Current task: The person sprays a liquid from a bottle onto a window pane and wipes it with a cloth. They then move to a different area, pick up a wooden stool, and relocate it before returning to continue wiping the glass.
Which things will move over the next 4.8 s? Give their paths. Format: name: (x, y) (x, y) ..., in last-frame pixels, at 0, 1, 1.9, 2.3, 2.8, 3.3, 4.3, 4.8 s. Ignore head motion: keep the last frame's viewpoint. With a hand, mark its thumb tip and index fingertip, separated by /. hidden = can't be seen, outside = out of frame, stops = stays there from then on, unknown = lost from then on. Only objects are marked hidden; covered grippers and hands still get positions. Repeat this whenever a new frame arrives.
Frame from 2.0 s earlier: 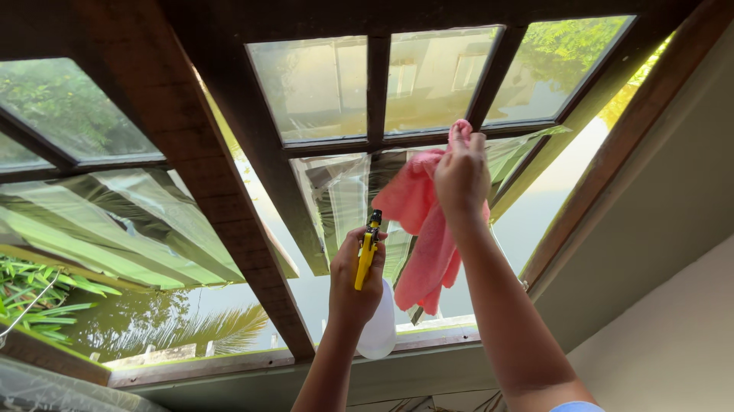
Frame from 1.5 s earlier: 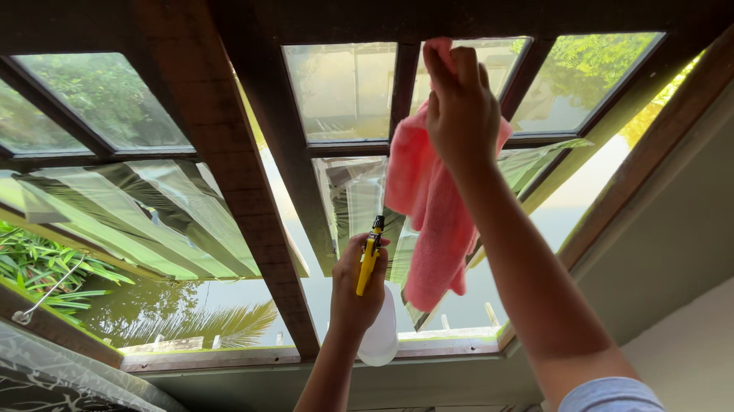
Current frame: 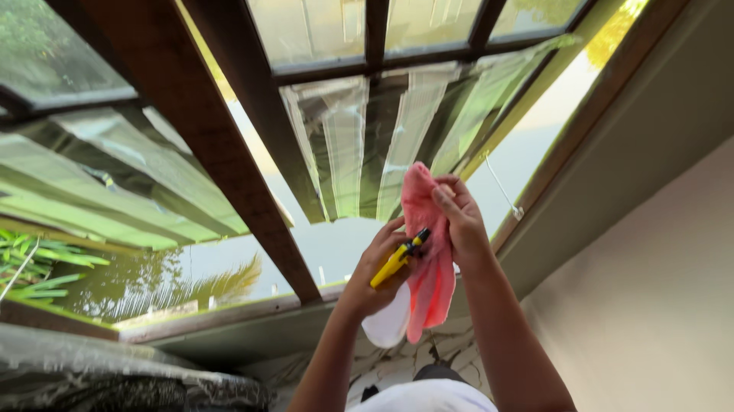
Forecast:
pink cloth: (429, 254) (515, 394) (453, 392) (448, 386) (455, 407) (473, 405) (455, 362) (433, 332)
white spray bottle with yellow trigger: (389, 292) outside outside outside outside outside (417, 411) (388, 350)
left hand: (412, 265)/(413, 244) (494, 395)/(493, 375) (447, 409)/(451, 383) outside/(447, 387) outside/(459, 386) outside/(465, 396) (440, 369)/(436, 353) (411, 316)/(408, 301)
right hand: (438, 191)/(435, 183) (505, 322)/(494, 318) (468, 359)/(463, 330) (466, 331)/(460, 327) (453, 354)/(440, 332) (480, 333)/(464, 324) (457, 302)/(450, 285) (447, 260)/(424, 258)

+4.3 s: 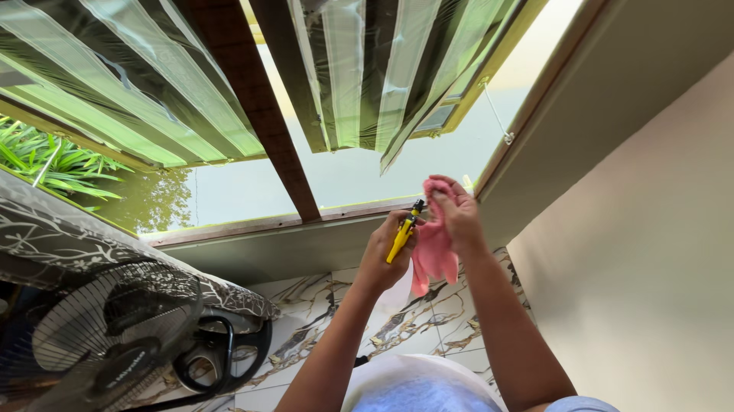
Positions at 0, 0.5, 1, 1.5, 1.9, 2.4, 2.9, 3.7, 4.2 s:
pink cloth: (432, 243) (417, 223) (425, 171) (428, 156) (426, 157) (422, 159) (433, 122) (408, 51) (400, 56)
white spray bottle with yellow trigger: (395, 263) (374, 226) (393, 175) (398, 159) (395, 159) (391, 160) (383, 141) (384, 171) (369, 130)
left hand: (416, 232)/(414, 220) (397, 199)/(394, 186) (409, 151)/(407, 140) (415, 131)/(409, 124) (414, 131)/(408, 123) (409, 135)/(405, 124) (389, 125)/(402, 97) (387, 158)/(409, 134) (371, 110)/(380, 89)
right hand: (438, 192)/(433, 178) (434, 160)/(413, 159) (432, 125)/(422, 122) (431, 108)/(423, 109) (429, 108)/(422, 108) (426, 109)/(419, 109) (448, 50)/(437, 49) outside outside

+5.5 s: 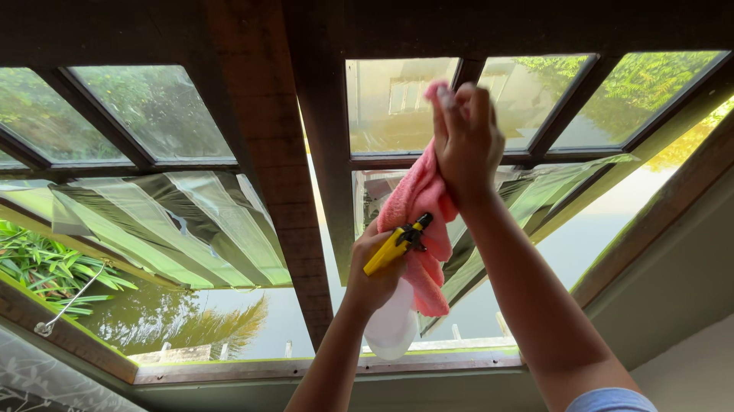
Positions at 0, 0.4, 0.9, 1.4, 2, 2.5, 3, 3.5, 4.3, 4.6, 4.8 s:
pink cloth: (420, 204) (419, 203) (405, 195) (399, 196) (383, 199) (384, 212) (387, 220) (389, 214) (399, 219) (406, 219) (406, 222)
white spray bottle with yellow trigger: (390, 288) (388, 291) (378, 291) (371, 293) (366, 296) (370, 307) (368, 310) (369, 308) (378, 307) (381, 310) (383, 309)
left hand: (399, 257)/(414, 236) (397, 259)/(411, 238) (386, 258)/(398, 235) (380, 264)/(392, 237) (371, 270)/(386, 247) (377, 279)/(390, 258) (375, 285)/(391, 262) (378, 282)/(391, 258) (387, 283)/(399, 261) stops
right hand: (433, 100)/(438, 87) (435, 100)/(441, 91) (434, 92)/(433, 74) (429, 85)/(426, 64) (390, 82)/(386, 71) (354, 100)/(349, 91) (369, 120)/(365, 111) (387, 107)/(386, 102) (407, 119)/(411, 114) (419, 114)/(426, 107) (416, 122)/(425, 120)

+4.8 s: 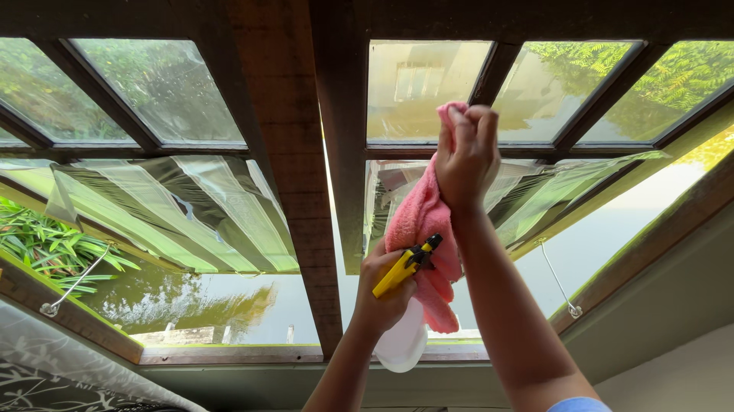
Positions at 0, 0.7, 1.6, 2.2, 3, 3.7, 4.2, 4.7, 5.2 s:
pink cloth: (424, 217) (409, 223) (397, 226) (390, 229) (380, 225) (379, 226) (409, 227) stops
white spray bottle with yellow trigger: (398, 307) (385, 309) (374, 308) (371, 311) (363, 309) (362, 308) (378, 312) stops
left hand: (407, 281)/(419, 259) (393, 283)/(406, 266) (381, 284)/(393, 266) (380, 286)/(391, 267) (373, 285)/(383, 263) (368, 285)/(381, 265) (394, 285)/(404, 264) (399, 290)/(408, 269) (393, 288)/(402, 268)
right hand: (440, 111)/(450, 109) (431, 129)/(436, 121) (415, 142)/(418, 138) (389, 143)/(388, 139) (373, 133)/(370, 126) (365, 136)/(368, 131) (437, 123)/(438, 119) (446, 132)/(453, 130) (439, 120)/(443, 121)

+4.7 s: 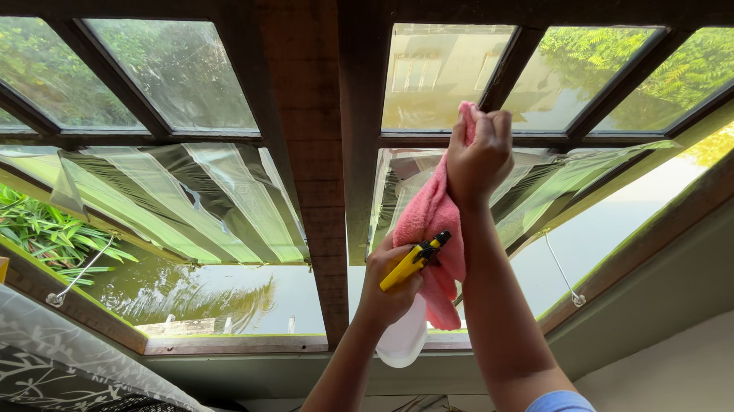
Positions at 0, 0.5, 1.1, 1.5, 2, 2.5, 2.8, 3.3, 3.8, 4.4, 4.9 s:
pink cloth: (434, 216) (430, 214) (414, 218) (426, 212) (425, 215) (434, 218) (434, 228) (416, 308) (417, 357) outside outside
white spray bottle with yellow trigger: (401, 301) (399, 300) (397, 299) (398, 299) (402, 295) (409, 299) (389, 312) (366, 369) (363, 410) outside outside
left hand: (416, 276)/(425, 255) (411, 274)/(419, 254) (406, 274)/(415, 253) (411, 273)/(420, 250) (412, 272)/(423, 249) (417, 276)/(427, 256) (400, 291)/(410, 271) (374, 354)/(388, 329) (379, 394)/(388, 363) outside outside
right hand: (462, 119)/(470, 117) (457, 106)/(461, 107) (414, 134)/(412, 124) (447, 110)/(446, 105) (432, 119)/(431, 117) (454, 127)/(454, 125) (493, 179)/(503, 174) (451, 281)/(447, 264) (443, 322)/(433, 307) (523, 380)/(499, 370) (509, 364)/(505, 361)

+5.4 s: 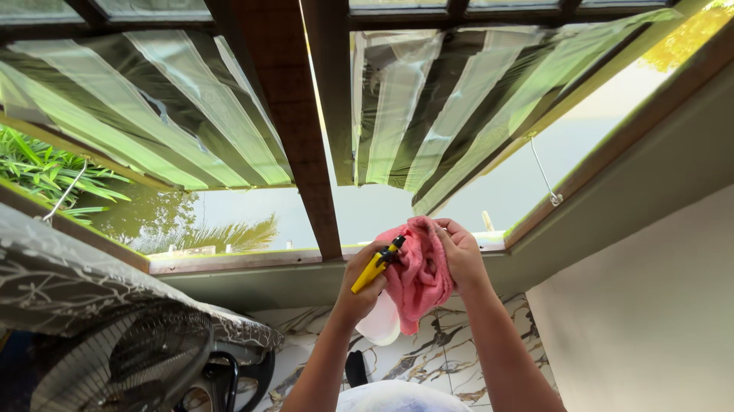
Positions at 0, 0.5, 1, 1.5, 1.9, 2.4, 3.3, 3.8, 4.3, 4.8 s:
pink cloth: (419, 268) (384, 225) (388, 213) (398, 203) (406, 172) (397, 94) (383, 119) (381, 105) (376, 104) (379, 91)
white spray bottle with yellow trigger: (375, 293) (345, 246) (356, 233) (368, 225) (361, 209) (366, 197) (362, 202) stops
left hand: (378, 280)/(395, 252) (358, 222)/(363, 205) (365, 209)/(371, 193) (377, 201)/(381, 184) (361, 194)/(367, 160) (368, 182)/(376, 148) (368, 186)/(376, 157) stops
right hand: (437, 223)/(427, 222) (402, 191)/(395, 196) (401, 178)/(396, 185) (411, 170)/(405, 175) (446, 127)/(438, 122) outside outside/(397, 3) outside outside outside

